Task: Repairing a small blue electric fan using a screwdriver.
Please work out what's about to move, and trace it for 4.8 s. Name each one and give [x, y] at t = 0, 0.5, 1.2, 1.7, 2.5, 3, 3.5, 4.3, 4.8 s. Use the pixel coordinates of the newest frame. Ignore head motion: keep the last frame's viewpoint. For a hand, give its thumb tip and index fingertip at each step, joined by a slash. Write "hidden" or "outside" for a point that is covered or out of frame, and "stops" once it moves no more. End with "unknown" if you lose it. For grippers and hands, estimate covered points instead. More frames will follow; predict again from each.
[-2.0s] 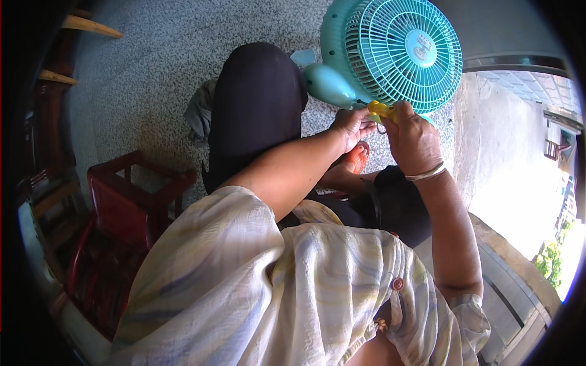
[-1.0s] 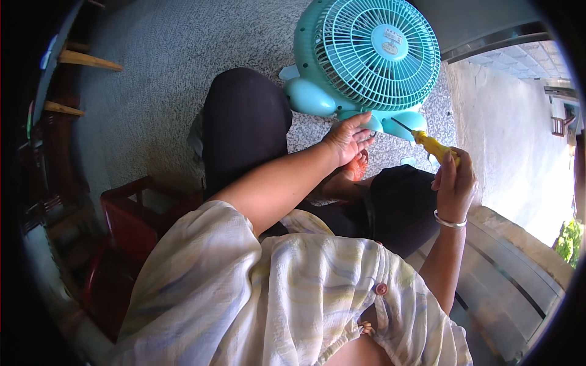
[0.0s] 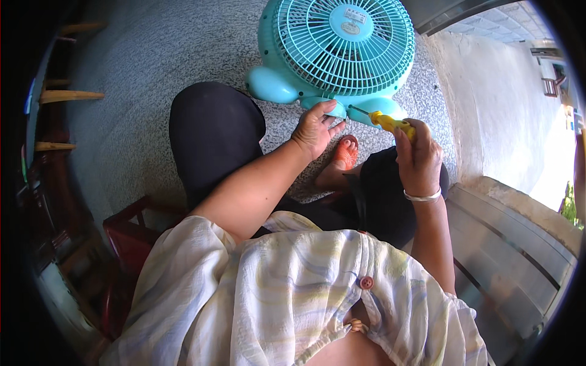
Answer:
yellow-handled screwdriver: [385, 122] [379, 121] [379, 122] [375, 117] [378, 111] [367, 110] [372, 117] [370, 109] [369, 111]
right hand: [399, 133]/[405, 125] [381, 129]/[394, 122] [378, 130]/[392, 126] [373, 126]/[387, 113] [376, 120]/[397, 105] [375, 114]/[379, 104] [365, 126]/[387, 117] [381, 118]/[389, 105] [373, 105]/[396, 106]

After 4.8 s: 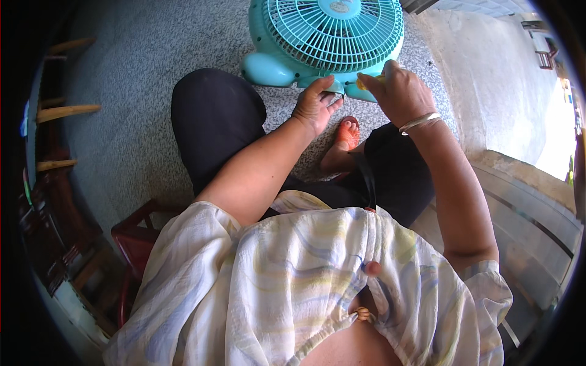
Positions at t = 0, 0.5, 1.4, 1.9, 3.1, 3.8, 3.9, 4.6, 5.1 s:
right hand: [369, 77]/[392, 77] [370, 81]/[388, 85] [368, 81]/[378, 76] [371, 73]/[387, 77] [363, 83]/[388, 75] [363, 83]/[381, 76] [365, 79]/[386, 76] [368, 87]/[381, 72] [367, 95]/[379, 78]

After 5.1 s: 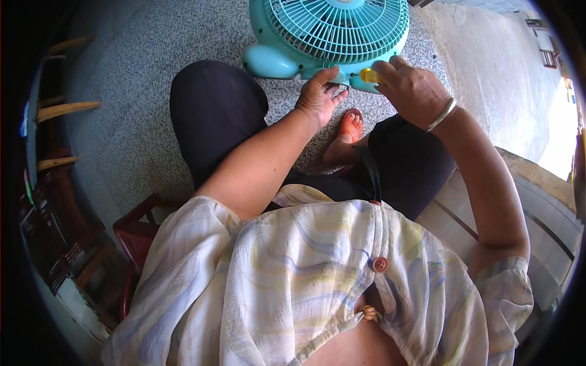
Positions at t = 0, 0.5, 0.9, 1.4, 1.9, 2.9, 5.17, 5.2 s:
yellow-handled screwdriver: [371, 76] [370, 74] [371, 74] [370, 80] [370, 82] [366, 79] [486, 240] [483, 234]
left hand: [334, 68]/[336, 69] [334, 68]/[336, 70] [332, 69]/[335, 70] [333, 69]/[334, 70] [332, 70]/[333, 71] [334, 69]/[333, 70] [318, 76]/[304, 78] [317, 76]/[303, 78]
right hand: [374, 87]/[387, 70] [372, 81]/[384, 69] [373, 73]/[386, 70] [369, 88]/[382, 73] [368, 89]/[382, 78] [370, 74]/[390, 87] [495, 300]/[515, 256] [500, 310]/[515, 259]

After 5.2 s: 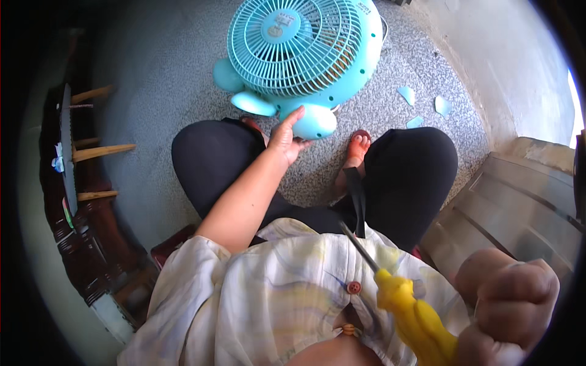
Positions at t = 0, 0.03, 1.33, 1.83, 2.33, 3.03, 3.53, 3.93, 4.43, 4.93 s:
yellow-handled screwdriver: [407, 307] [400, 299] hidden [409, 188] [415, 182] [385, 129] [362, 134] [359, 137] [360, 128] [369, 119]
small metal screw: hidden hidden hidden hidden hidden [359, 124] [339, 130] [337, 131] hidden hidden
left hand: [300, 110]/[297, 111] [298, 109]/[296, 111] [273, 106]/[284, 102] [278, 110]/[288, 106] [284, 114]/[295, 107] [305, 105]/[319, 104] stops
right hand: outside/[453, 342] outside/[447, 348] [407, 173]/[406, 172] [408, 183]/[411, 186] [415, 178]/[415, 180] [364, 128]/[365, 121] [344, 135]/[345, 128] [341, 135]/[344, 131] [342, 128]/[347, 123] [390, 118]/[393, 94]

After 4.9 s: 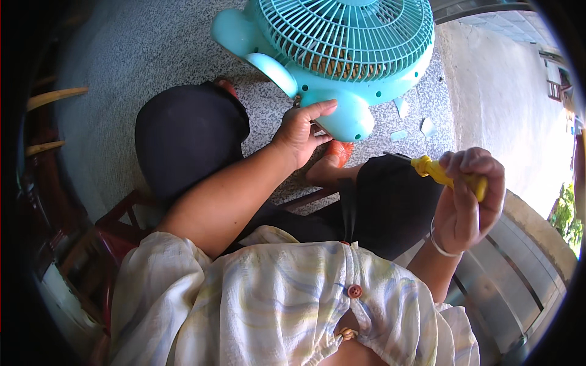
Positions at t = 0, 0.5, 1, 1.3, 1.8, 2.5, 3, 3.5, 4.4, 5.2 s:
yellow-handled screwdriver: [438, 171] [408, 161] [376, 159] [391, 153] [380, 153] [380, 158] [370, 175] [376, 172] [374, 147] [367, 166]
left hand: [332, 102]/[334, 100] [334, 103]/[335, 100] [334, 102]/[337, 98] [337, 105]/[338, 98] [333, 107]/[328, 96] [331, 106]/[326, 97] [329, 105]/[324, 95] [332, 105]/[324, 95] [328, 90]/[331, 88] [314, 100]/[316, 90]
right hand: [459, 182]/[476, 166] [427, 174]/[442, 174] [381, 179]/[385, 177] [403, 166]/[413, 155] [384, 164]/[397, 142] [384, 168]/[402, 168] [358, 189]/[384, 184] [376, 188]/[389, 179] [383, 140]/[390, 141] [375, 157]/[385, 160]

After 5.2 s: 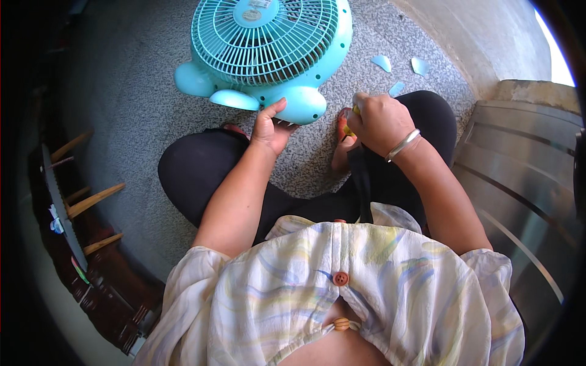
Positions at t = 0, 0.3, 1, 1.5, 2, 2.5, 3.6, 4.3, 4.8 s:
yellow-handled screwdriver: [351, 126] [345, 110] [348, 122] [338, 116] [332, 116] [333, 131] [337, 120] [331, 119] [336, 118]
left hand: [283, 100]/[288, 92] [285, 100]/[289, 91] [288, 98]/[292, 91] [289, 97]/[293, 91] [291, 97]/[294, 91] stops
right hand: [352, 114]/[365, 112] [348, 100]/[362, 99] [356, 132]/[359, 117] [346, 125]/[350, 110] [331, 123]/[343, 113] [340, 152]/[350, 133] [341, 132]/[357, 124] [334, 129]/[353, 115] [345, 128]/[355, 112]

